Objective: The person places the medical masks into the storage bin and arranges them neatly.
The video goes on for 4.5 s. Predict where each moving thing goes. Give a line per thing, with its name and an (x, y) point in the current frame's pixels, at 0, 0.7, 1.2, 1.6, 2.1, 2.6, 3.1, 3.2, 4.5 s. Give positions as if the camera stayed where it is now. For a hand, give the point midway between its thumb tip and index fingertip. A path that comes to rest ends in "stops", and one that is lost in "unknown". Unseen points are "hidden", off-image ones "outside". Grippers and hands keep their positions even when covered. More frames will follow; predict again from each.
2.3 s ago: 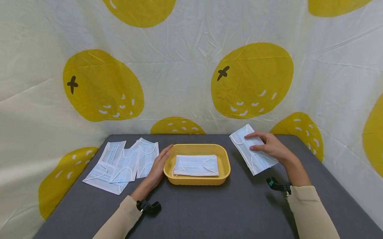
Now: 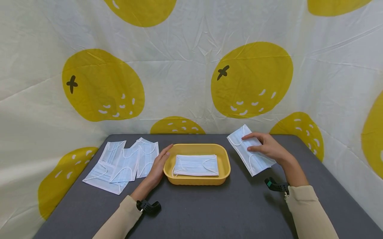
light blue medical mask: (251, 151) (248, 152) (246, 153) (245, 153) (244, 153) (244, 153) (242, 154) (241, 153) (230, 148)
right hand: (249, 144) (246, 146) (244, 147) (243, 148) (242, 148) (242, 148) (240, 148) (239, 149) (227, 143)

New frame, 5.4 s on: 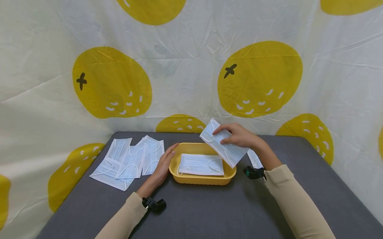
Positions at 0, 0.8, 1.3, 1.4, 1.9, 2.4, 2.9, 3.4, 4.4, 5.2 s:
light blue medical mask: (223, 143) (216, 145) (214, 145) (214, 145) (212, 144) (209, 145) (207, 147) (207, 149) (203, 159) (202, 162)
right hand: (221, 139) (214, 141) (213, 141) (213, 141) (212, 141) (210, 141) (208, 143) (209, 145) (204, 156) (204, 156)

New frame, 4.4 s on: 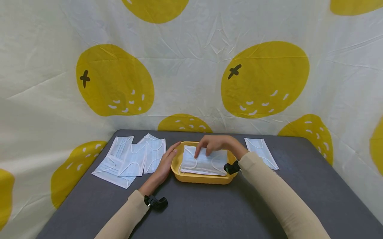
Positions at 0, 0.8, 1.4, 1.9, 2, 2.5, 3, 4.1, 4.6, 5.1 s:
right hand: (206, 156) (206, 156) (204, 154) (204, 154) (204, 154) (207, 150) (233, 144) (266, 143) (272, 145) (277, 149)

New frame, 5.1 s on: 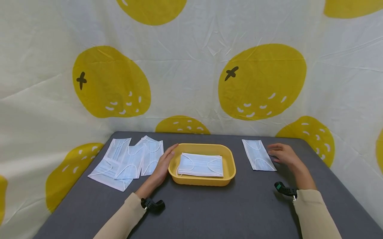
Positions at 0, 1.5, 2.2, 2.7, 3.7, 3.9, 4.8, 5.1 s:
light blue medical mask: (259, 155) (260, 155) (260, 156) (262, 154) (263, 146) (262, 143) (261, 138) (259, 139)
right hand: (274, 150) (270, 154) (268, 154) (266, 149) (265, 140) (266, 138) (263, 133) (261, 133)

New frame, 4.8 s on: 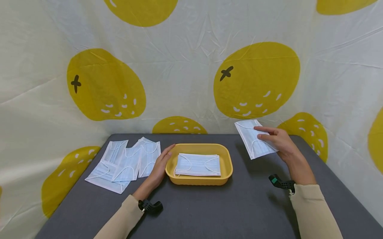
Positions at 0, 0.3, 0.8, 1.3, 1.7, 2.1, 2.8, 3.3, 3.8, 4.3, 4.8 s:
light blue medical mask: (256, 139) (254, 139) (250, 139) (248, 138) (246, 138) (244, 137) (243, 136) (239, 137) (236, 138) (233, 139) (231, 140)
right hand: (259, 132) (257, 132) (255, 133) (253, 133) (251, 133) (249, 132) (248, 133) (245, 134) (240, 136) (238, 138) (236, 139)

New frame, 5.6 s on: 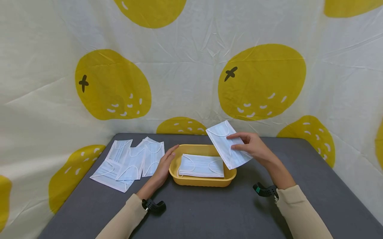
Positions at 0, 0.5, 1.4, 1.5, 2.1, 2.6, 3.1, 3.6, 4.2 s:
light blue medical mask: (229, 145) (221, 146) (207, 153) (206, 154) (203, 161) (202, 162) stops
right hand: (233, 143) (225, 145) (209, 151) (209, 152) (206, 158) (206, 161) (206, 161) (208, 155) (205, 155)

